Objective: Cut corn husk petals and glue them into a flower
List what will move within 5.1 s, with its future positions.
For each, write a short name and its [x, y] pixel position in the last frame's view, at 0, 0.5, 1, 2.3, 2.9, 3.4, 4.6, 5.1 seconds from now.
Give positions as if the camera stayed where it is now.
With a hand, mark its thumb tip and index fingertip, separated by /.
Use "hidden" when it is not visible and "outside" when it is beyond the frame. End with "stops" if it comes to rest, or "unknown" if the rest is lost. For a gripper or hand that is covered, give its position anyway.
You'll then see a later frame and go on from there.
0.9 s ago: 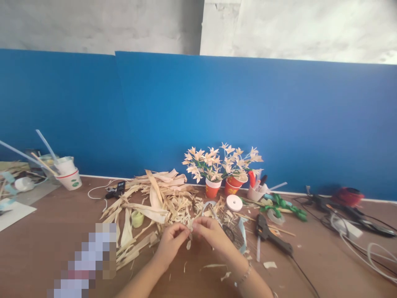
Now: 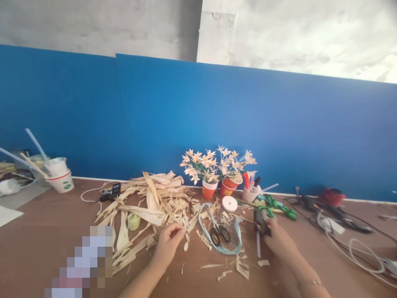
black hot glue gun: [262, 224] [201, 239] [200, 240] [200, 240] [207, 242] [256, 227] [258, 230] [258, 230]
left hand: [185, 229]/[184, 236] [182, 227]/[182, 235] [181, 228]/[182, 237] [180, 228]/[182, 235] [187, 233]/[188, 240] [181, 223]/[182, 227] [183, 227]/[183, 233] [183, 229]/[184, 233]
right hand: [267, 232]/[263, 222] [202, 244]/[204, 245] [201, 246]/[202, 245] [202, 247]/[203, 244] [206, 248]/[207, 246] [264, 238]/[257, 224] [191, 227]/[185, 227] [190, 226]/[186, 228]

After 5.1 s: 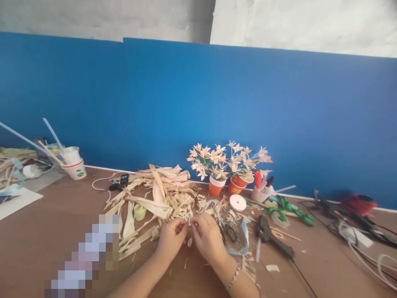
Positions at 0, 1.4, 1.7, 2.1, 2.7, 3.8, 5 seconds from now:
right hand: [195, 223]/[191, 224] [195, 223]/[192, 220] [195, 223]/[192, 220] [194, 223]/[193, 220] [194, 223]/[197, 229] [193, 222]/[197, 231] [197, 216]/[193, 220]

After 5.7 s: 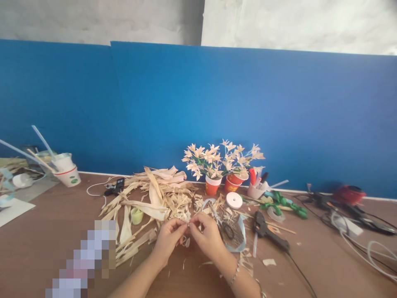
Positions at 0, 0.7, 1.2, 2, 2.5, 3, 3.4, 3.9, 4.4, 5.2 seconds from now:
corn husk flower: [188, 224] [179, 217] [181, 219] stops
black hot glue gun: [266, 229] [266, 229] [266, 229] [240, 222] [221, 216] [195, 234] stops
left hand: [188, 224]/[186, 229] [177, 214]/[177, 218] [182, 221]/[179, 223] stops
right hand: [193, 224]/[190, 228] [231, 199]/[228, 205] [201, 227]/[197, 229] unknown

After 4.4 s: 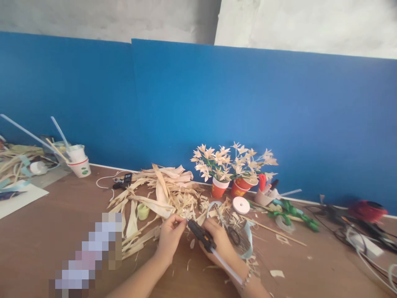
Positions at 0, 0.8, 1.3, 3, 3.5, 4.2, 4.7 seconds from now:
black hot glue gun: [202, 237] [202, 236] [203, 237] hidden [275, 239] stops
small corn husk petal: [192, 244] [192, 244] [192, 244] [192, 244] [192, 245] [194, 226] [194, 226]
left hand: [186, 220]/[184, 226] [187, 220]/[185, 226] [187, 220]/[185, 226] [188, 219]/[186, 223] [188, 220]/[185, 223] [192, 224]/[190, 228] [193, 227]/[191, 230]

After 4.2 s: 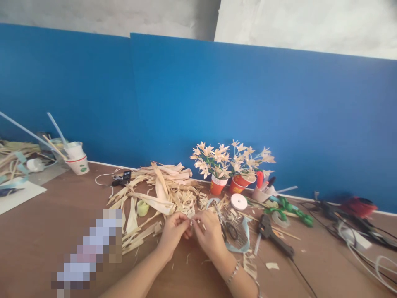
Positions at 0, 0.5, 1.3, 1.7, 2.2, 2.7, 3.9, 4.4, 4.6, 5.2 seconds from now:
left hand: [191, 220]/[189, 223] [192, 222]/[190, 225] [193, 222]/[189, 227] [195, 229]/[190, 230] [196, 227]/[194, 224] [198, 229]/[196, 232] [189, 226]/[193, 231] [188, 223]/[188, 231] [188, 223]/[190, 229] [186, 223]/[191, 226]
right hand: [195, 220]/[193, 222] [196, 219]/[193, 222] [198, 223]/[196, 221] [199, 220]/[202, 228] [198, 221]/[202, 229] [200, 226]/[204, 231] [194, 226]/[194, 231] [220, 213]/[217, 215] [215, 221]/[214, 226] [194, 224]/[199, 234]

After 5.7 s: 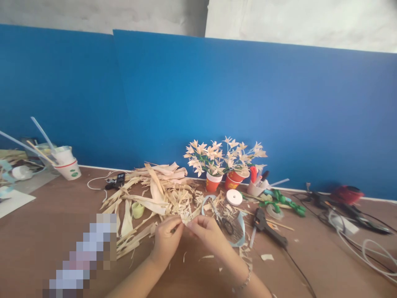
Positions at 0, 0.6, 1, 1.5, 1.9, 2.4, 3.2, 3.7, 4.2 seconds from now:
corn husk flower: [186, 219] [184, 217] [183, 214] [180, 211] [183, 212] [183, 212] [184, 213] stops
black-handled scissors: [223, 222] [220, 223] [222, 219] [221, 225] [204, 231] [205, 232] [207, 246] stops
left hand: [181, 221]/[186, 229] [183, 218]/[183, 226] [182, 211]/[183, 216] [181, 211]/[182, 215] [186, 216]/[183, 225] [188, 217]/[182, 227] [188, 218]/[183, 227] [188, 219]/[185, 227] [189, 221]/[185, 229]
right hand: [190, 221]/[193, 232] [223, 227]/[222, 221] [231, 225]/[222, 216] [226, 233]/[216, 225] [211, 236]/[197, 229] [213, 238]/[208, 238] [210, 220]/[201, 212] [210, 219]/[203, 214] [213, 216]/[203, 204]

